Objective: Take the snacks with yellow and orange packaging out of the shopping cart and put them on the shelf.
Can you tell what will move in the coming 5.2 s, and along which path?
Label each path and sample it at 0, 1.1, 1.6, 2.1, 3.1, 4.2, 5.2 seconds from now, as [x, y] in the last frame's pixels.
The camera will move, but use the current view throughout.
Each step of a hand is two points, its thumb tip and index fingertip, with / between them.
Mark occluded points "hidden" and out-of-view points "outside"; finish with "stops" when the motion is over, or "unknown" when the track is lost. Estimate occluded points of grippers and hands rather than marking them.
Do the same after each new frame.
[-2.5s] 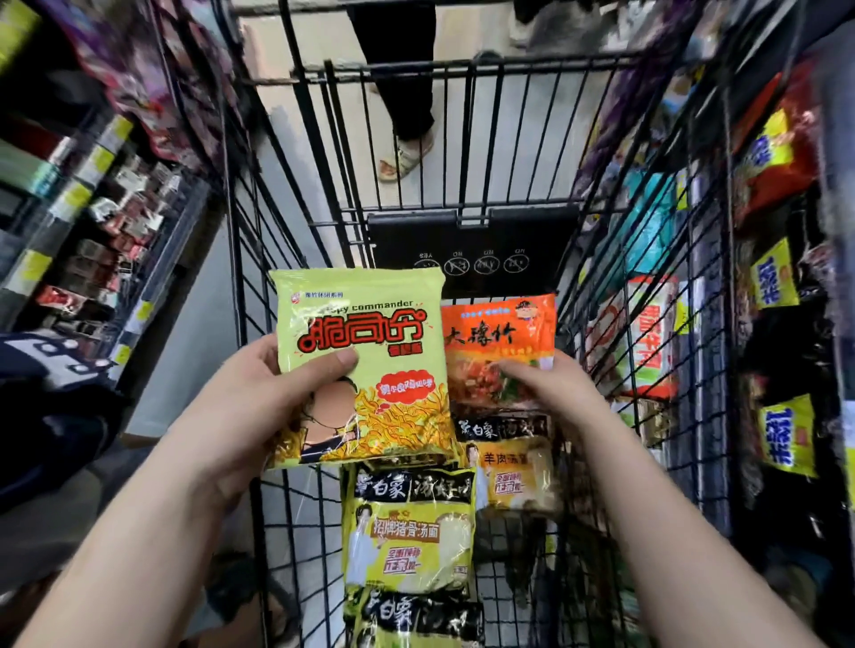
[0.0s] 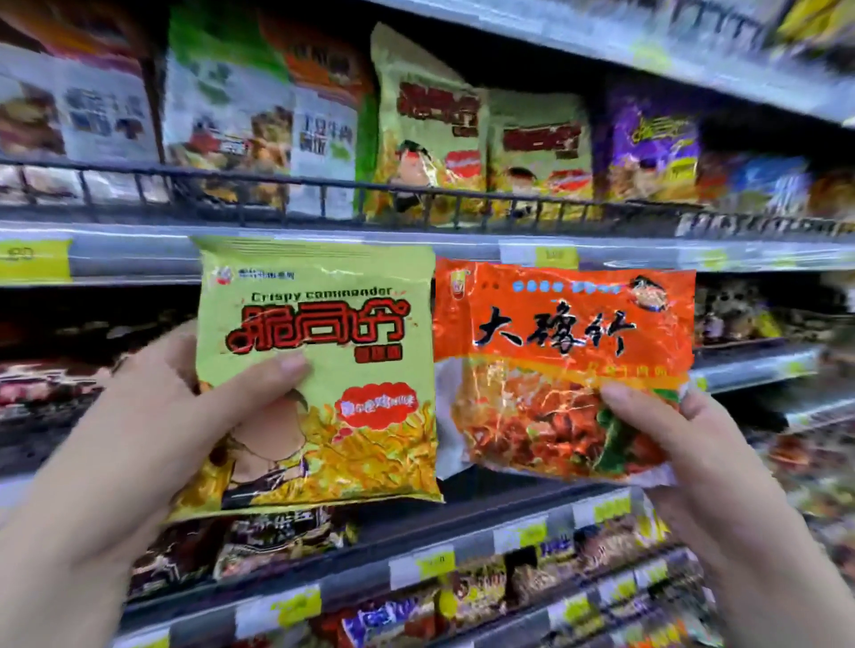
yellow-green Crispy Commander snack bag: [318, 374] [645, 218] hidden hidden hidden [650, 154] [650, 154]
orange Dayuzhu noodle packet: [564, 370] [793, 245] hidden hidden hidden [841, 197] [759, 176]
left hand: [312, 362]/[278, 339] [647, 211]/[609, 204] unknown
right hand: [611, 413]/[590, 393] [809, 266]/[773, 264] unknown

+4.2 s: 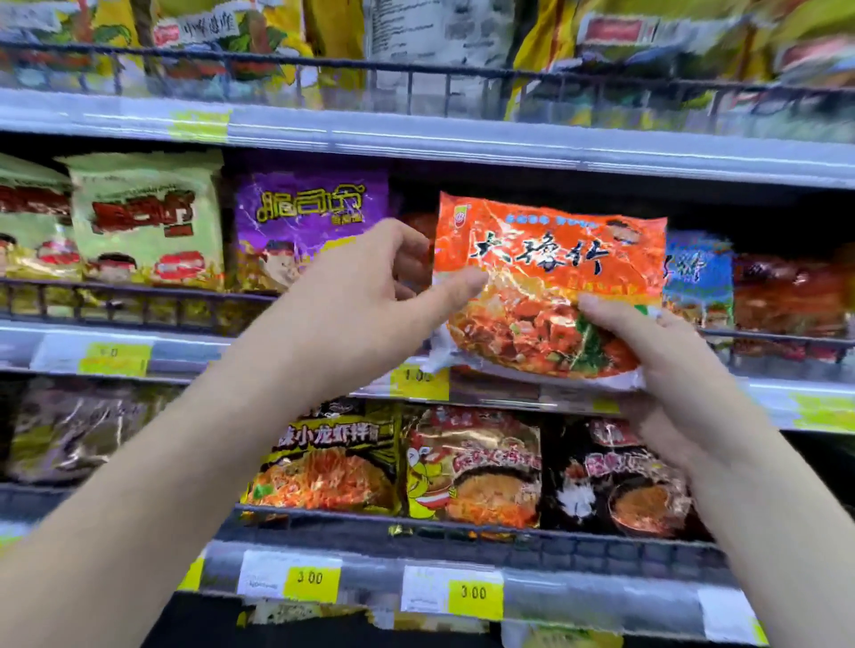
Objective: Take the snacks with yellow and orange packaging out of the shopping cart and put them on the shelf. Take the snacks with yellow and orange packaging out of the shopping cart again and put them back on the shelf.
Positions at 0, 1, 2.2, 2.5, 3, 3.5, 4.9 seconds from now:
orange Dayuzhu noodle packet: [548, 291] [496, 258] [418, 296] hidden hidden hidden hidden
left hand: [494, 269]/[446, 254] [454, 280]/[398, 211] [240, 392]/[224, 348] outside outside outside unknown
right hand: [579, 305]/[564, 304] [512, 273]/[535, 271] [307, 402]/[311, 344] [22, 556]/[45, 498] outside outside outside

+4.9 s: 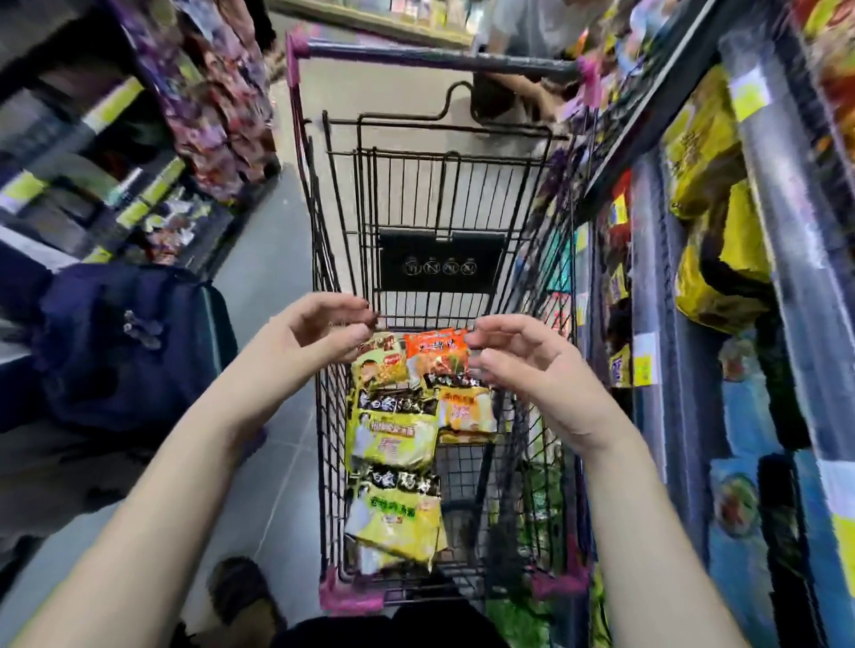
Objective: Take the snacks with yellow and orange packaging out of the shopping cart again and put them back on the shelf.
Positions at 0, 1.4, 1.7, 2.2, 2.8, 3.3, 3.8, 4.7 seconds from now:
yellow-green Crispy Commander snack bag: [378, 362] [378, 362] [377, 355] [385, 358] [389, 347] [397, 317] [387, 307] [369, 214]
orange Dayuzhu noodle packet: [437, 355] [437, 355] [437, 355] [447, 355] [448, 356] [451, 356] [433, 353] [503, 245]
left hand: [365, 331]/[366, 306] [388, 362]/[357, 355] [387, 370]/[373, 352] [388, 363]/[355, 355] [399, 348]/[364, 339] [402, 313]/[396, 302] [391, 306]/[388, 295] [374, 204]/[362, 204]
right hand: [480, 358]/[477, 327] [465, 336]/[466, 329] [465, 337]/[470, 334] [467, 344]/[484, 341] [461, 343]/[479, 344] [459, 347]/[476, 347] [445, 345]/[456, 343] [531, 217]/[529, 237]

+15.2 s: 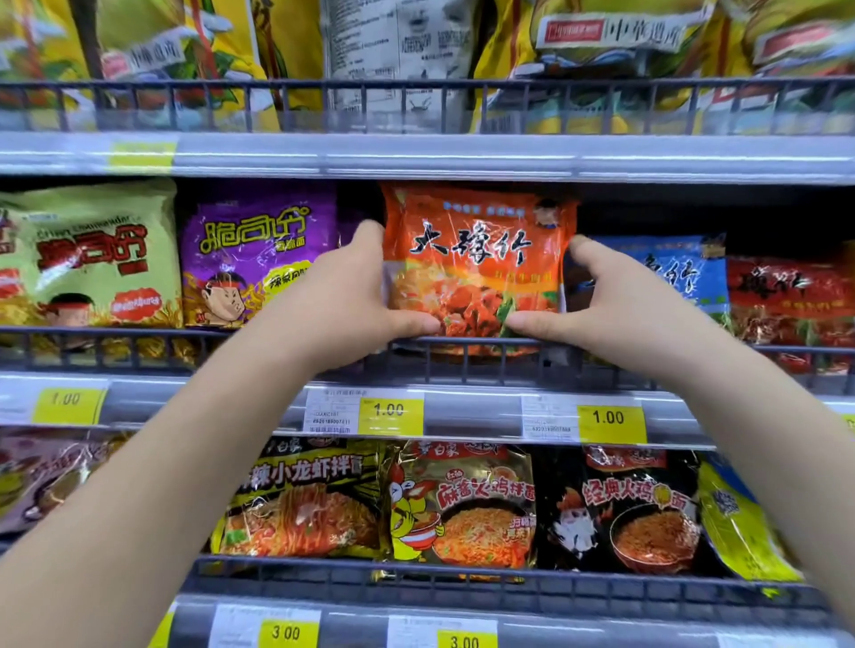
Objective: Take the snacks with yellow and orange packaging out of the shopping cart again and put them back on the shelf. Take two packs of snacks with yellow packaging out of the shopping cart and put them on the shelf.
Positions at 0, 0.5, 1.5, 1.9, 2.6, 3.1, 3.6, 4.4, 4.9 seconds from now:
left hand: [443, 315]/[388, 259] [429, 296]/[379, 248] unknown
right hand: [504, 319]/[531, 265] [532, 296]/[562, 272] outside unknown

